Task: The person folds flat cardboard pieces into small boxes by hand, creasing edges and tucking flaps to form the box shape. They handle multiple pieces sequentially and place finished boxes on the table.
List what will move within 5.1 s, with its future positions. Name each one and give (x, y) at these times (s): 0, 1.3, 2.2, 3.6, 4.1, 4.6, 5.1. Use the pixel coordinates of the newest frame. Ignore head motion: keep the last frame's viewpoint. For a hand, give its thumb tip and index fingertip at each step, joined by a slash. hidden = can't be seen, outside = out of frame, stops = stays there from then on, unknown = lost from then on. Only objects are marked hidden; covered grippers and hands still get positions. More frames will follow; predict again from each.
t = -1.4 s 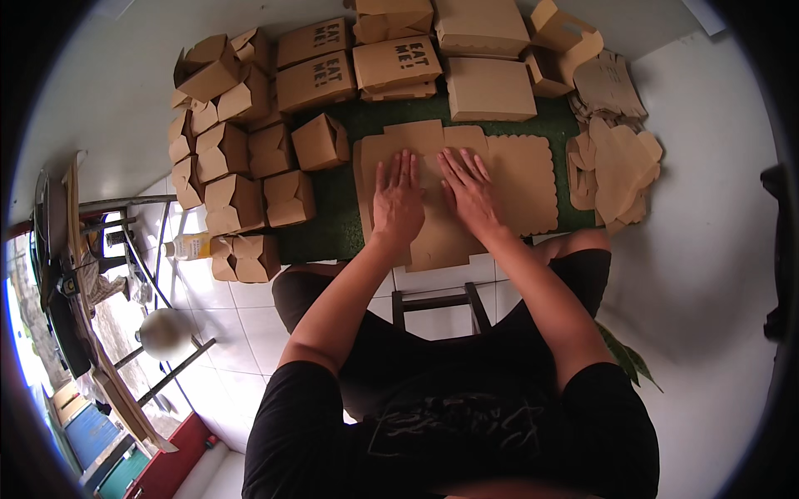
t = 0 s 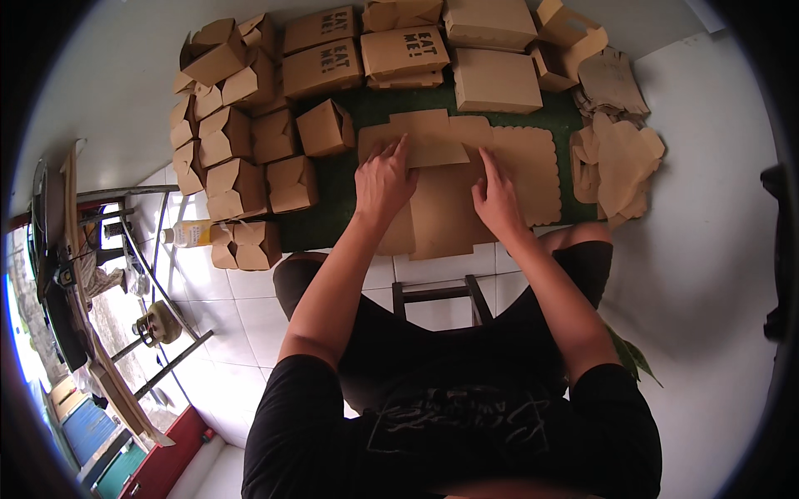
flat brown cardboard box blank with scalloped edge: (457, 182) (464, 174) (464, 171) stops
left hand: (414, 172)/(404, 137) (413, 200)/(418, 179) (424, 203)/(417, 191) (432, 210)/(427, 174) (435, 225)/(431, 191) stops
right hand: (473, 182)/(484, 147) (469, 238)/(452, 227) (466, 197)/(466, 170) (444, 217)/(443, 184) (443, 220)/(441, 185) (469, 215)/(474, 180) (450, 224)/(450, 187)

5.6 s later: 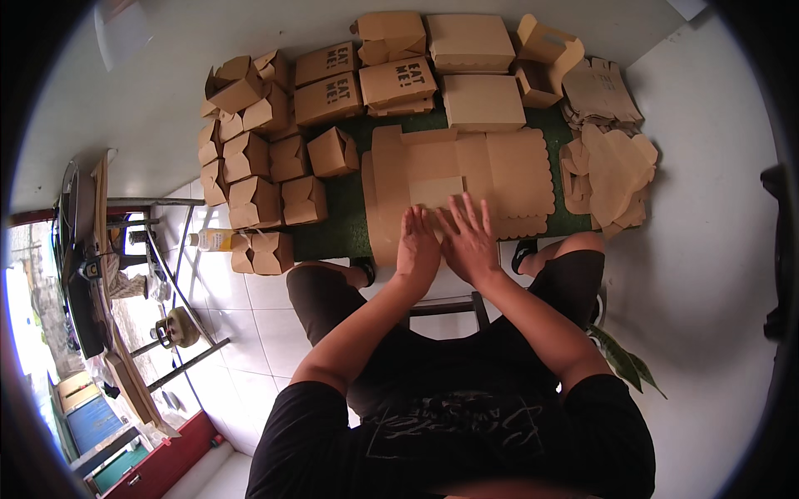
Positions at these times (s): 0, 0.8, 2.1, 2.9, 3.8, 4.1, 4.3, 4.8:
flat brown cardboard box blank with scalloped edge: (461, 185) (461, 187) (459, 184) (455, 199) stops
left hand: (426, 241)/(422, 211) (427, 241)/(416, 210) (419, 211)/(408, 192) (411, 223)/(421, 209) (432, 253)/(437, 174) (443, 230)/(436, 173) (443, 214)/(437, 174) (443, 214)/(438, 174)
right hand: (448, 238)/(446, 206) (445, 237)/(442, 207) (455, 208)/(465, 192) (473, 221)/(458, 209) (461, 184)/(458, 141) (459, 183)/(458, 140) (455, 182)/(457, 139) (460, 167)/(460, 142)

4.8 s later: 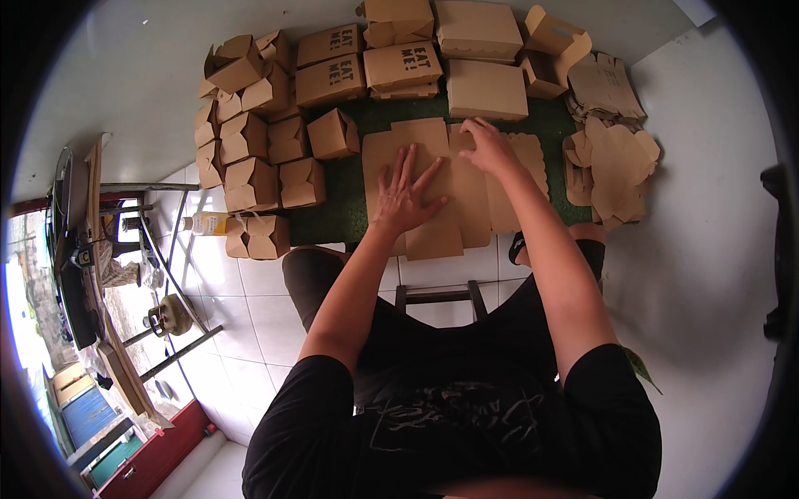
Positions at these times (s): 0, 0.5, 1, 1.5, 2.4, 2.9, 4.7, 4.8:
left hand: (443, 200)/(439, 160) (458, 172)/(454, 141) (450, 175)/(457, 158) (454, 174)/(456, 159) (455, 180)/(455, 156) (454, 176)/(455, 155) (448, 186)/(443, 156) (446, 192)/(441, 160)
right hand: (462, 153)/(463, 129) (476, 153)/(471, 139) (486, 174)/(477, 159) (463, 182)/(461, 152) (462, 182)/(466, 156) (470, 183)/(473, 156) (484, 200)/(480, 164) (484, 209)/(478, 170)

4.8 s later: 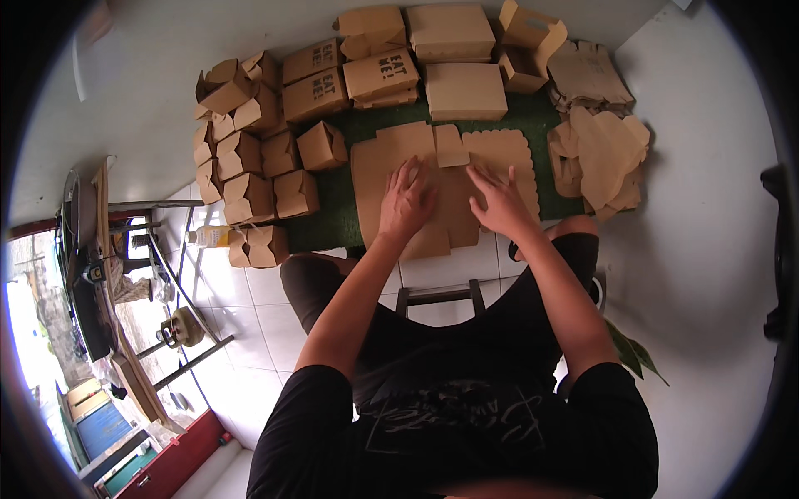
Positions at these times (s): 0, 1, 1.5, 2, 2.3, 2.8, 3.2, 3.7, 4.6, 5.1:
left hand: (435, 193)/(427, 163) (428, 217)/(429, 183) (428, 222)/(429, 191) (445, 215)/(438, 207) (445, 209)/(438, 192) (443, 210)/(441, 200) (444, 210)/(442, 200) (443, 210)/(441, 199) (449, 213)/(437, 199) (444, 216)/(439, 190)
right hand: (475, 208)/(465, 169) (468, 231)/(452, 208) (468, 224)/(463, 215) (465, 214)/(470, 200) (463, 204)/(467, 184) (461, 224)/(451, 204) (467, 227)/(457, 200) (476, 226)/(464, 206) (468, 227)/(455, 210) (492, 199)/(491, 198)

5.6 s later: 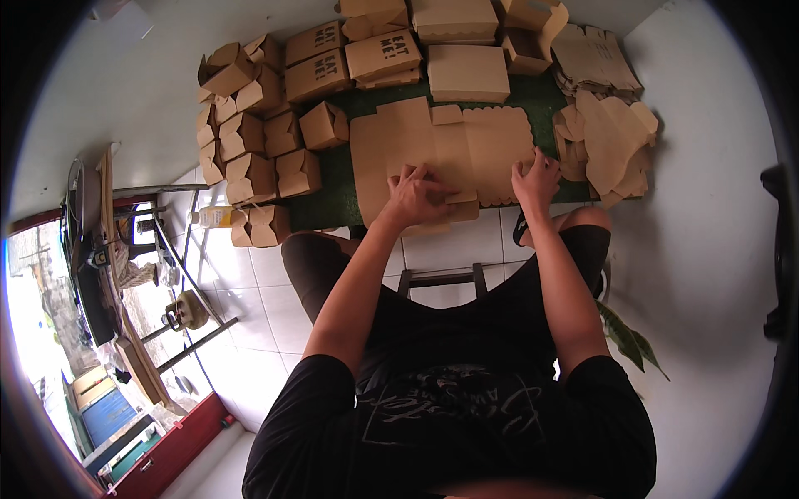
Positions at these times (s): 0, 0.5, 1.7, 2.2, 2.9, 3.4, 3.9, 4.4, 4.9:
flat brown cardboard box blank with scalloped edge: (443, 162) (462, 167) (460, 170) (460, 171) (460, 173) (449, 172) stops
left hand: (446, 212)/(454, 192) (444, 213)/(443, 205) (465, 162)/(463, 127) (467, 162)/(465, 124) (473, 148)/(471, 134) (457, 136)/(458, 130) (463, 148)/(468, 134) (462, 158)/(467, 144) (468, 165)/(467, 143)
right hand: (518, 164)/(538, 148) (509, 149)/(520, 127) (484, 158)/(472, 122) (501, 144)/(483, 124) (518, 148)/(510, 134) (500, 139)/(494, 125) (499, 147)/(488, 131) (497, 158)/(486, 138) (494, 165)/(486, 141)

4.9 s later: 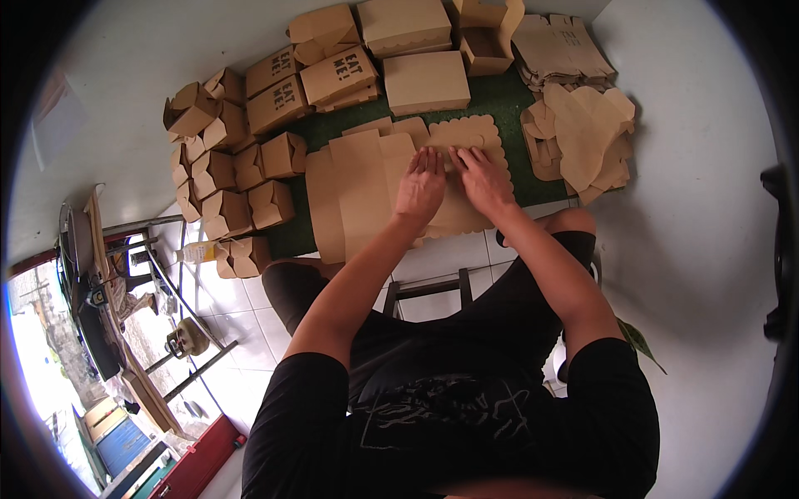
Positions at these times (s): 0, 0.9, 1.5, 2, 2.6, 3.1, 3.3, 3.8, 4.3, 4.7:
left hand: (438, 176)/(435, 153) (438, 180)/(436, 152) (449, 188)/(437, 152) (452, 193)/(435, 151) (456, 193)/(428, 151) (463, 194)/(471, 166) (463, 186)/(465, 151) stops
right hand: (464, 173)/(454, 148) (453, 180)/(453, 149) (453, 183)/(455, 149) (471, 177)/(468, 145) (480, 166)/(477, 136) (478, 159)/(476, 133) (477, 160)/(475, 132) (481, 157)/(476, 133) (481, 158)/(477, 134) (482, 151)/(477, 131)

